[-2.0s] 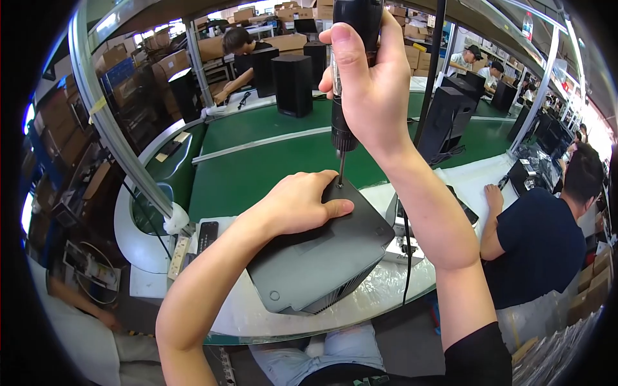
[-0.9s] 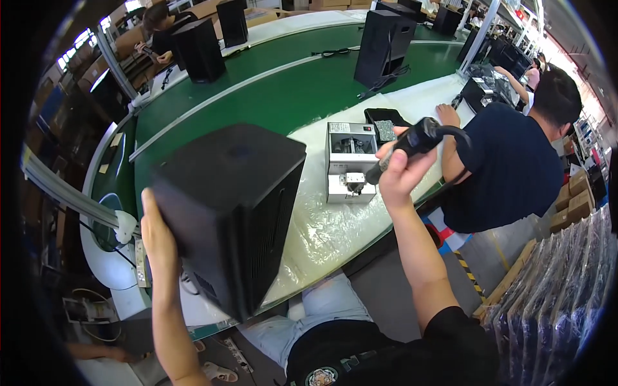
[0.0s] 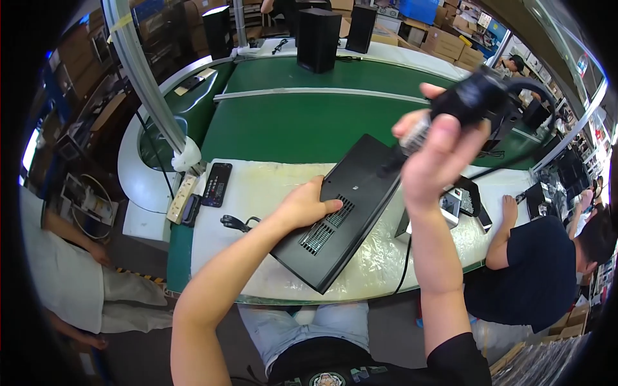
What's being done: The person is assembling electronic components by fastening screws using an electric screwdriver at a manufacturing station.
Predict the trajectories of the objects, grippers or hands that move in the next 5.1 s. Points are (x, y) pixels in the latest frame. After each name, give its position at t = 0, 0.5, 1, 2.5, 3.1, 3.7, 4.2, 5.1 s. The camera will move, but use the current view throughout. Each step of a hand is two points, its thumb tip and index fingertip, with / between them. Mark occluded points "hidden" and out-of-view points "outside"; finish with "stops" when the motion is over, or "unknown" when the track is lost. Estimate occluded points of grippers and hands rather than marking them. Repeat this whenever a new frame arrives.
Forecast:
black electric screwdriver: (439, 121) (361, 107) (353, 104) (298, 163) (282, 164) (266, 155) (479, 216) (275, 170)
black speaker housing with power cord: (340, 212) (337, 226) (336, 225) (326, 241) (324, 243) (345, 213) (342, 208) (324, 247)
left hand: (340, 206)/(327, 189) (341, 206)/(327, 189) (338, 207)/(325, 184) (301, 244)/(283, 229) (304, 245)/(285, 230) (293, 247)/(276, 230) (283, 242)/(268, 223) (308, 246)/(285, 226)
right hand: (452, 119)/(466, 94) (351, 108)/(375, 80) (342, 108)/(369, 76) (295, 188)/(330, 95) (261, 192)/(298, 127) (249, 194)/(291, 123) (476, 212)/(500, 204) (262, 207)/(301, 121)

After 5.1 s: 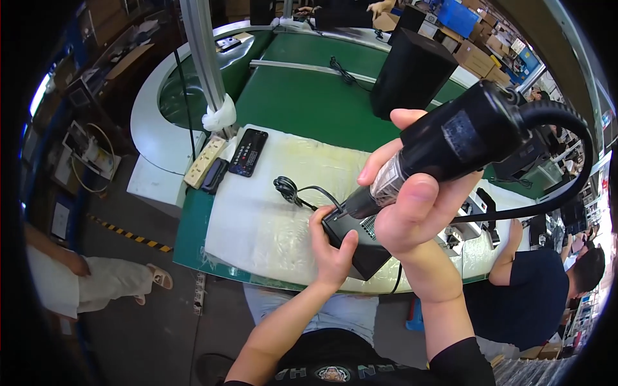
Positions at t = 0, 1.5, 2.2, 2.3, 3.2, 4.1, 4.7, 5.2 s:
black electric screwdriver: (430, 154) (412, 264) (399, 261) (399, 261) (397, 265) (406, 263) (508, 238) (508, 206)
black speaker housing with power cord: (365, 236) (363, 202) (328, 66) (330, 67) (383, 74) stops
black speaker housing with power cord: (410, 75) (410, 75) (410, 75) (410, 75) (427, 85) (395, 141) (276, 223) (308, 233)
left hand: (354, 233)/(330, 209) (327, 262)/(315, 226) (316, 44)/(310, 55) (319, 42)/(312, 53) (443, 85)/(443, 62) (384, 90)/(370, 99) (209, 191)/(220, 202) (393, 215)/(385, 179)
right hand: (434, 191)/(448, 114) (422, 259)/(397, 258) (409, 251)/(386, 244) (409, 251)/(386, 244) (402, 254)/(379, 246) (416, 253)/(391, 241) (511, 234)/(520, 228) (522, 202)/(532, 183)

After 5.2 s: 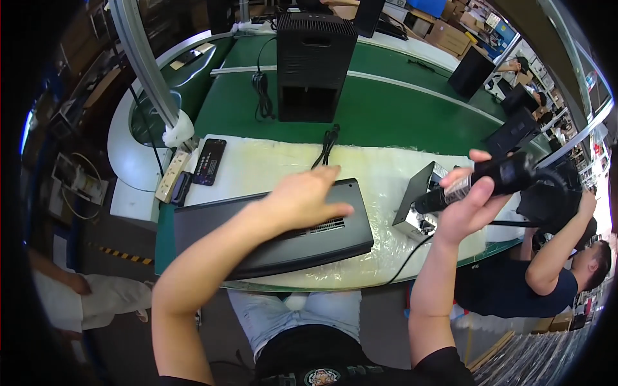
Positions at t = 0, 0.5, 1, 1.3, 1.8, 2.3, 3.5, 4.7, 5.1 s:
black electric screwdriver: (475, 183) (443, 118) (412, 114) (409, 112) (491, 198) (486, 214) (292, 114) (508, 194) (545, 52)
black speaker housing with power cord: (275, 232) (279, 229) (278, 229) (279, 225) (274, 227) (302, 231) (302, 236) (309, 187) (349, 182)
left hand: (347, 206)/(337, 170) (357, 213)/(345, 182) (355, 214)/(345, 181) (353, 213)/(344, 180) (245, 212)/(238, 190) (299, 223)/(284, 194) (303, 227)/(284, 197) (371, 140)/(351, 100) (407, 145)/(385, 110)
right hand: (491, 178)/(505, 154) (450, 114)/(455, 88) (400, 122)/(419, 97) (391, 119)/(416, 88) (488, 193)/(500, 185) (501, 212)/(504, 184) (273, 145)/(304, 88) (519, 190)/(523, 176) unknown

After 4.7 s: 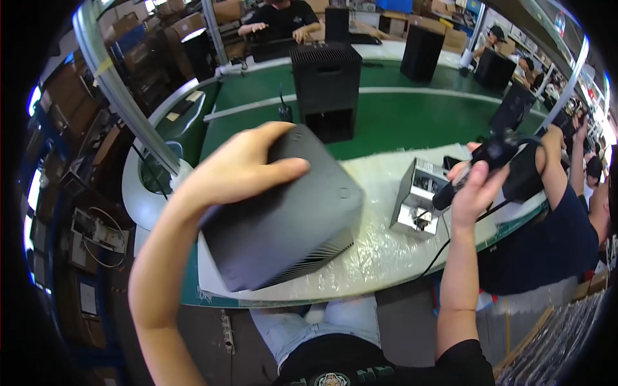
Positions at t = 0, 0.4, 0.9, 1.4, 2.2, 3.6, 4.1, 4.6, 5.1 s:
black electric screwdriver: (475, 169) (432, 6) (357, 5) (371, 7) (453, 192) (281, 106) (300, 107) (387, 147) (464, 193)
black speaker housing with power cord: (282, 210) (320, 198) (321, 198) (319, 203) (297, 210) (308, 226) (306, 225) (299, 224) (308, 211)
left hand: (302, 161)/(289, 130) (347, 154)/(329, 126) (350, 155)/(331, 128) (337, 143)/(321, 128) (232, 157)/(247, 179) (305, 217)/(291, 202) (307, 206)/(295, 204) (280, 247)/(257, 240) (261, 251)/(247, 238)
right hand: (484, 161)/(488, 146) outside outside outside (449, 189)/(468, 176) (282, 96)/(294, 76) (294, 86)/(296, 76) unknown

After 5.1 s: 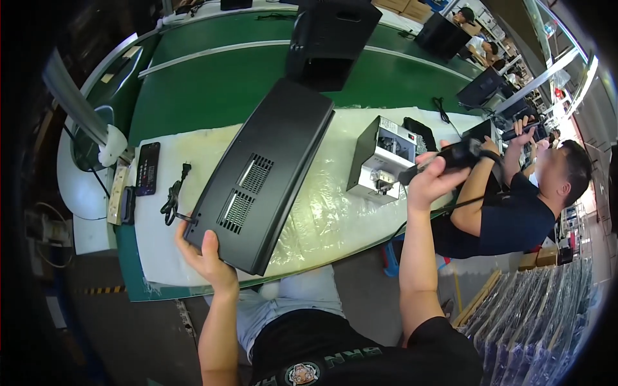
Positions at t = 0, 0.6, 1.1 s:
black electric screwdriver: (439, 162) (340, 147) (138, 158)
black speaker housing with power cord: (259, 177) (254, 187) (240, 214)
left hand: (207, 232)/(188, 216) (223, 231)/(200, 217) (226, 230)/(201, 218)
right hand: (441, 157)/(462, 150) (432, 185)/(336, 42) (114, 193)/(153, 78)

